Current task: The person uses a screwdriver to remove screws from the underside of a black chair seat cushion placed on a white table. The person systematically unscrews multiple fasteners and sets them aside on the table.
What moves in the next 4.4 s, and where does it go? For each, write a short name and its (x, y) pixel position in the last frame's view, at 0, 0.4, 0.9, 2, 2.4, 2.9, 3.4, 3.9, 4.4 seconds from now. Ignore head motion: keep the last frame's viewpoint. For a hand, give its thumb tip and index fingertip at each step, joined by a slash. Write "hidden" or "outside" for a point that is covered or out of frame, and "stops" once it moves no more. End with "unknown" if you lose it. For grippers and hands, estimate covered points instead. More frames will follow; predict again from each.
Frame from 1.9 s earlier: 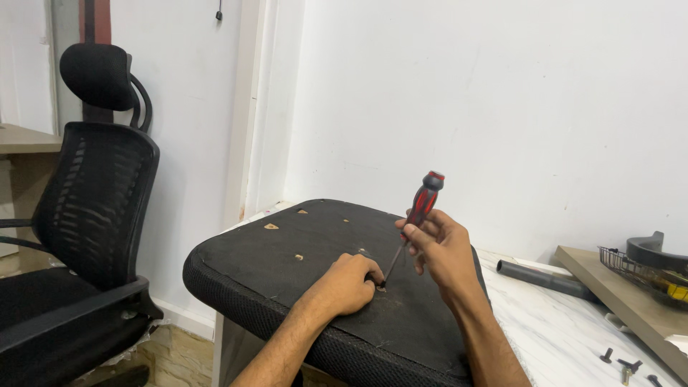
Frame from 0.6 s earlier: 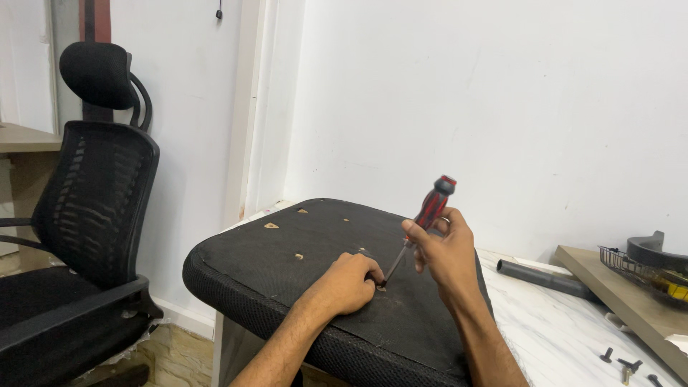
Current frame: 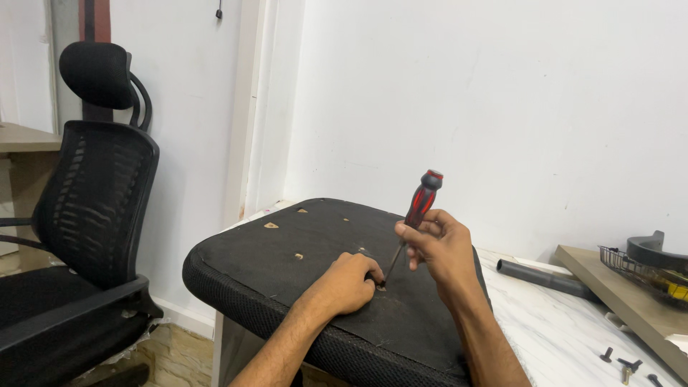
red and black screwdriver: (415, 217) (414, 215) (420, 218) (433, 221) (434, 222) (447, 229) (445, 234) (440, 234) (433, 230)
left hand: (368, 283)/(379, 282) (368, 283)/(380, 281) (373, 277)/(380, 270) (397, 278)/(386, 263) (393, 292)/(388, 288) (390, 291)/(387, 290) (381, 284)/(387, 288) (375, 284)/(386, 285) (375, 285)/(386, 285)
right hand: (402, 228)/(413, 223) (407, 225)/(409, 212) (398, 229)/(415, 231) (414, 227)/(431, 229) (415, 227)/(414, 225) (431, 216)/(436, 206) (446, 184)/(454, 214) (431, 197)/(428, 205) (431, 187)/(429, 214)

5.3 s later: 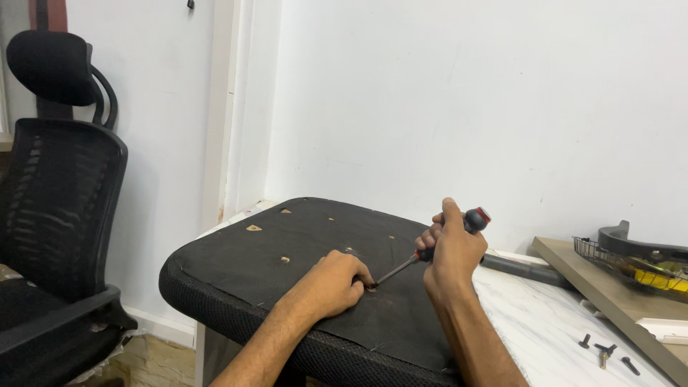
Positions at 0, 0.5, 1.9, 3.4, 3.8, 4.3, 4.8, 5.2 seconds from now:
red and black screwdriver: (435, 247) (421, 233) (423, 235) (643, 335) (649, 354) (661, 337) (467, 331) (438, 349)
left hand: (358, 285)/(370, 284) (359, 286)/(369, 285) (357, 286)/(369, 283) (356, 286)/(365, 286) (355, 288)/(365, 288) (355, 287)/(364, 286) (244, 248)/(236, 241) (204, 249)/(216, 241)
right hand: (447, 200)/(440, 218) (415, 192)/(419, 218) (422, 193)/(416, 212) (616, 342)/(637, 340) (624, 362)/(640, 360) (626, 332)/(645, 336) (426, 315)/(430, 300) (410, 351)/(398, 312)

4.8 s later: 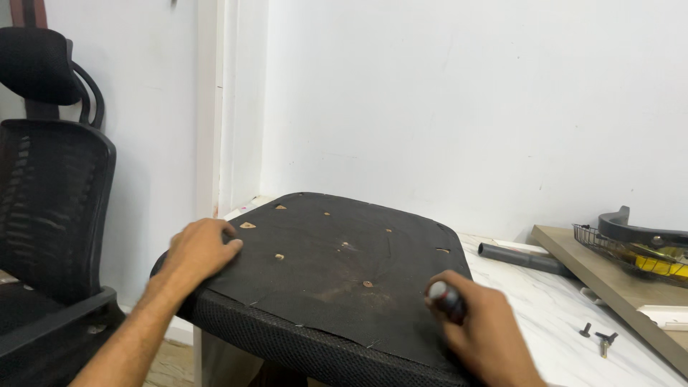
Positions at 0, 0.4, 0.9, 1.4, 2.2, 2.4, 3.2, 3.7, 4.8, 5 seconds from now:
red and black screwdriver: (467, 320) (439, 339) (515, 299) (451, 273) (448, 283) (448, 282) (481, 241) (467, 218) (429, 217) (435, 214)
black chair seat cushion: (328, 275) (328, 275) (389, 279) (417, 286) (425, 287) stops
left hand: (241, 245)/(233, 238) (201, 247)/(213, 239) (277, 278)/(277, 272) (311, 272)/(306, 265) (407, 290)/(403, 280) (407, 290)/(400, 281) (410, 291)/(404, 281) (410, 291)/(402, 282) (409, 293)/(401, 286) (404, 290)/(404, 283)
right hand: (426, 306)/(429, 291) (411, 343)/(398, 304) (475, 294)/(489, 272) (406, 274)/(419, 272) (411, 285)/(423, 278) (409, 284)/(415, 277) (456, 224)/(467, 247) (468, 196)/(475, 185) (416, 219)/(422, 206) (426, 209)/(428, 202)

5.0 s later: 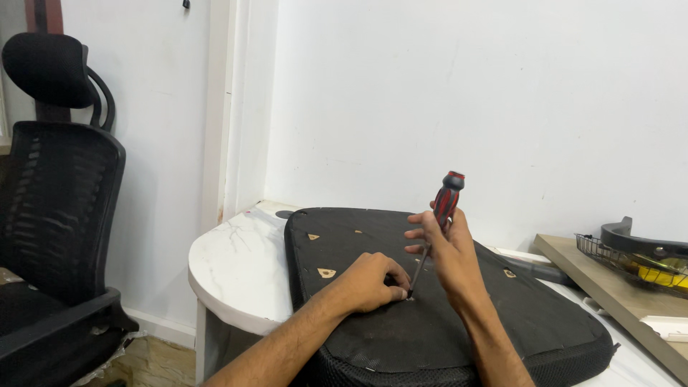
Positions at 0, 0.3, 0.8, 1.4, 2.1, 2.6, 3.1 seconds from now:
right hand: (428, 215)/(430, 207) (425, 229)/(443, 218) (442, 221)/(434, 217) (422, 234)/(432, 228) (425, 228)/(425, 218) (429, 229)/(439, 221) (437, 224)/(431, 215)

